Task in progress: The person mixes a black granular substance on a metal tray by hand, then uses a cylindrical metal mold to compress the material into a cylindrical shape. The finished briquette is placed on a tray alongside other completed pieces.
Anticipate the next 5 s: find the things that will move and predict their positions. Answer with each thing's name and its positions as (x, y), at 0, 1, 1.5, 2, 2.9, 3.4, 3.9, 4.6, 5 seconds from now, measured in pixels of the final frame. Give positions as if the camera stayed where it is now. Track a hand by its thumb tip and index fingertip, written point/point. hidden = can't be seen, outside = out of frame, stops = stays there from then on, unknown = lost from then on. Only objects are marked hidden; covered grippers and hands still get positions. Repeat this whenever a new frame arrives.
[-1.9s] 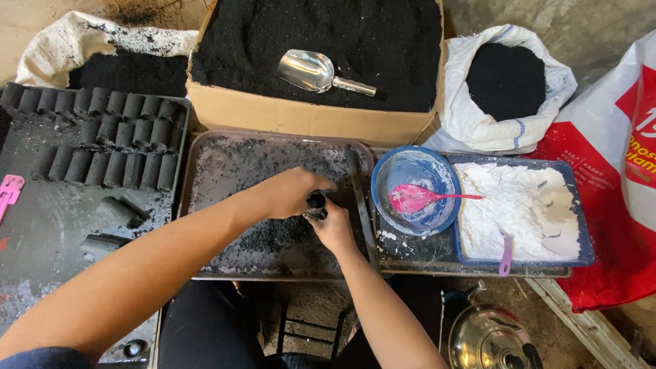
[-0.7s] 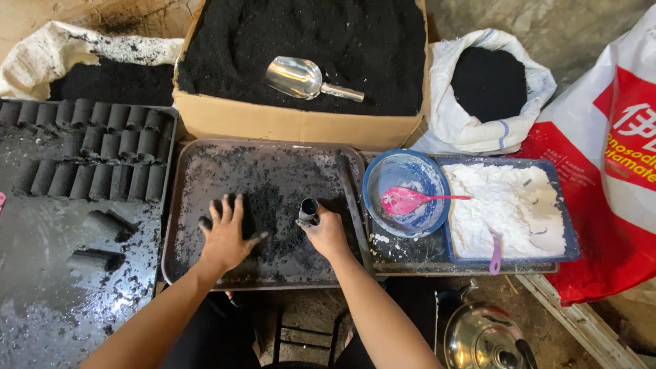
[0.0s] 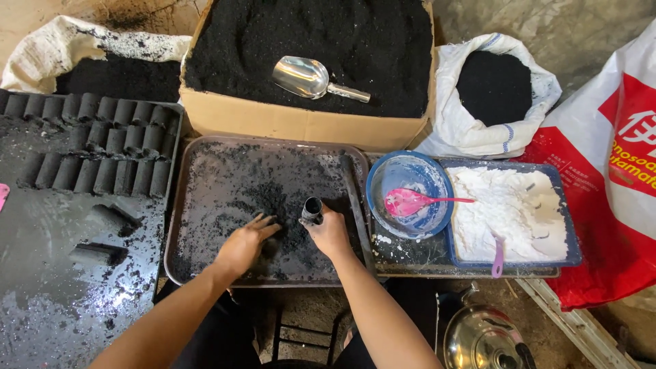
damp black granular mixture: (275, 217) (277, 223) (273, 229) (273, 239) (275, 238) (275, 239) (277, 237) (266, 222) (270, 209)
left hand: (263, 240)/(280, 228) (257, 236)/(270, 224) (268, 201)/(286, 197) (298, 196)/(315, 193) (305, 204)/(323, 200) (304, 208)/(328, 197) (303, 232)/(314, 193) (283, 254)/(238, 226) (301, 236)/(269, 205)

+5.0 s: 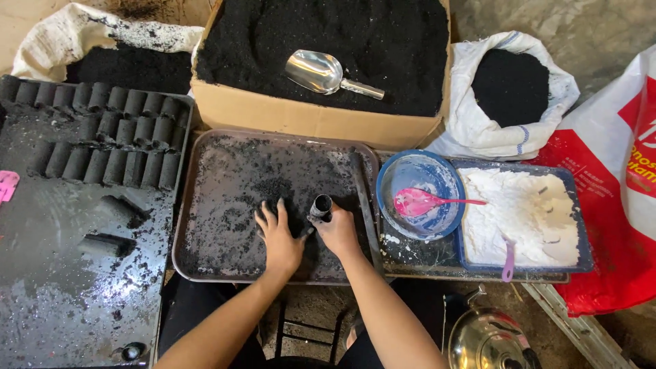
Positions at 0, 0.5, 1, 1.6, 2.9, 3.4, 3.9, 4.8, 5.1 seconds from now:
damp black granular mixture: (279, 205) (283, 214) (285, 223) (291, 231) (291, 238) (292, 240) (293, 240) (286, 222) (294, 229)
left hand: (309, 233)/(278, 201) (278, 254)/(293, 227) (271, 242)/(289, 230) (296, 203)/(314, 193) (313, 196)/(328, 194) (314, 201)/(334, 194) (315, 205)/(351, 186) (301, 230)/(296, 188) (298, 255)/(301, 215)
right hand: (312, 216)/(318, 206) (312, 216)/(317, 206) (312, 216)/(317, 208) (311, 217)/(318, 208) (318, 216)/(325, 218) (315, 214)/(320, 213) (316, 217)/(320, 216) (313, 217)/(319, 205) (313, 217)/(319, 204)

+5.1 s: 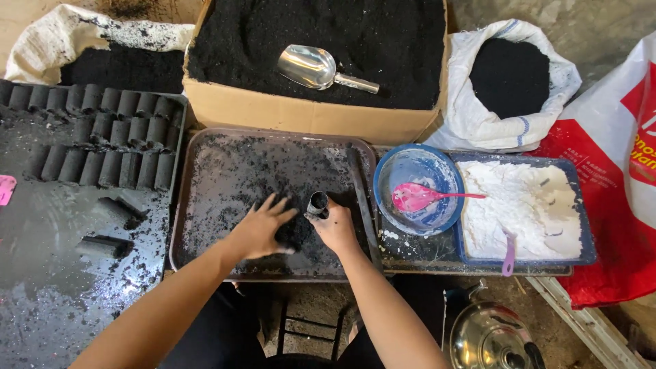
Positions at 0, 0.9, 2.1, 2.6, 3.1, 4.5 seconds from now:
left hand: (294, 254)/(297, 214) (269, 233)/(291, 222) (306, 191)/(322, 189) (310, 197)/(327, 192) (317, 201)/(319, 185) (282, 228)/(270, 193)

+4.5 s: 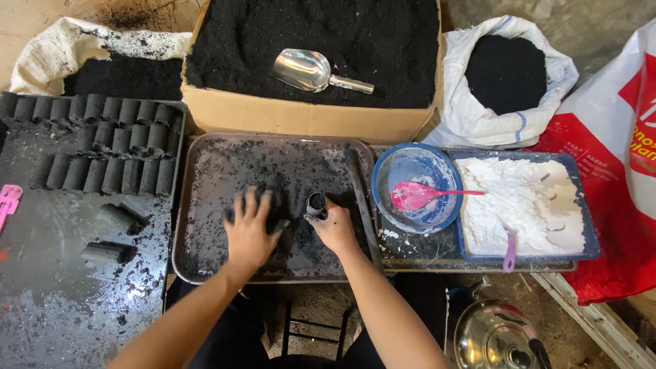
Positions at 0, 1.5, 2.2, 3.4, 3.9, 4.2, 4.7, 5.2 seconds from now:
damp black granular mixture: (281, 217) (285, 221) (288, 234) (287, 237) (287, 238) (287, 240) (287, 239) (287, 223)
left hand: (282, 228)/(269, 194) (278, 219)/(290, 208) (306, 192)/(315, 182) (306, 196)/(320, 188) (305, 194)/(324, 187) (306, 197)/(328, 191) (307, 202)/(331, 191) (279, 214)/(291, 206)

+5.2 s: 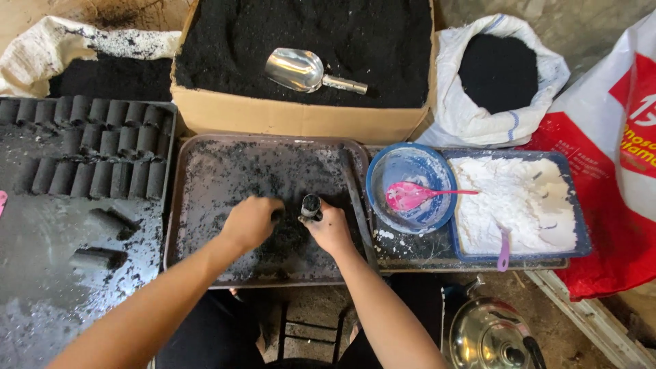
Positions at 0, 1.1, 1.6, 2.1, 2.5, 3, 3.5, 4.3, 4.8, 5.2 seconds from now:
cylindrical metal mold: (311, 207) (306, 207) (297, 210) (299, 212) (298, 211) (301, 211) (298, 212) (302, 210) (310, 210) (312, 209)
damp black granular mixture: (281, 225) (257, 216) (257, 216) (257, 216) (257, 216) (257, 216) (257, 216) (257, 216) (257, 216) (275, 230)
left hand: (273, 217)/(284, 209) (303, 220)/(303, 192) (301, 220)/(297, 194) (303, 221)/(298, 197) (302, 224)/(297, 197) (304, 221)/(299, 197) (301, 218)/(298, 222) (306, 220)/(301, 197) (264, 224)/(255, 199) (297, 261)/(236, 240)
right hand: (302, 218)/(307, 207) (310, 221)/(310, 220) (301, 205)/(313, 192) (296, 210)/(316, 195) (308, 205)/(319, 196) (312, 200)/(321, 195) (313, 203)/(315, 203) (296, 219)/(303, 203) (303, 221)/(311, 198) (304, 224)/(308, 208)

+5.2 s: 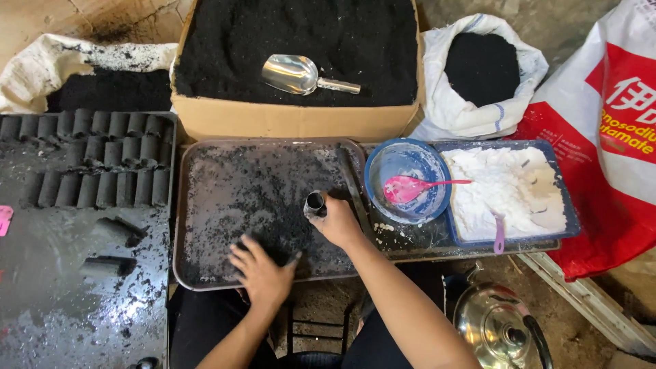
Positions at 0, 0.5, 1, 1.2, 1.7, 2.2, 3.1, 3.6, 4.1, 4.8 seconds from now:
damp black granular mixture: (279, 228) (292, 218) (290, 228) (285, 232) (281, 224) (288, 236) (287, 233) (288, 233) (289, 230) (280, 222)
left hand: (303, 255)/(243, 238) (307, 236)/(301, 205) (294, 257)/(304, 228) (277, 250)/(296, 234) (277, 225)/(294, 218) (300, 200)/(319, 191) (307, 196)/(326, 183) (315, 200)/(334, 180) (300, 215)/(318, 181) (291, 228)/(289, 203)
right hand: (308, 218)/(311, 204) (313, 215)/(313, 202) (314, 211)/(312, 196) (314, 212)/(314, 197) (315, 215)/(314, 201) (314, 213)/(315, 204) (313, 213)/(315, 205) (313, 207)/(318, 210) (314, 214)/(315, 205) (319, 207)/(324, 217)

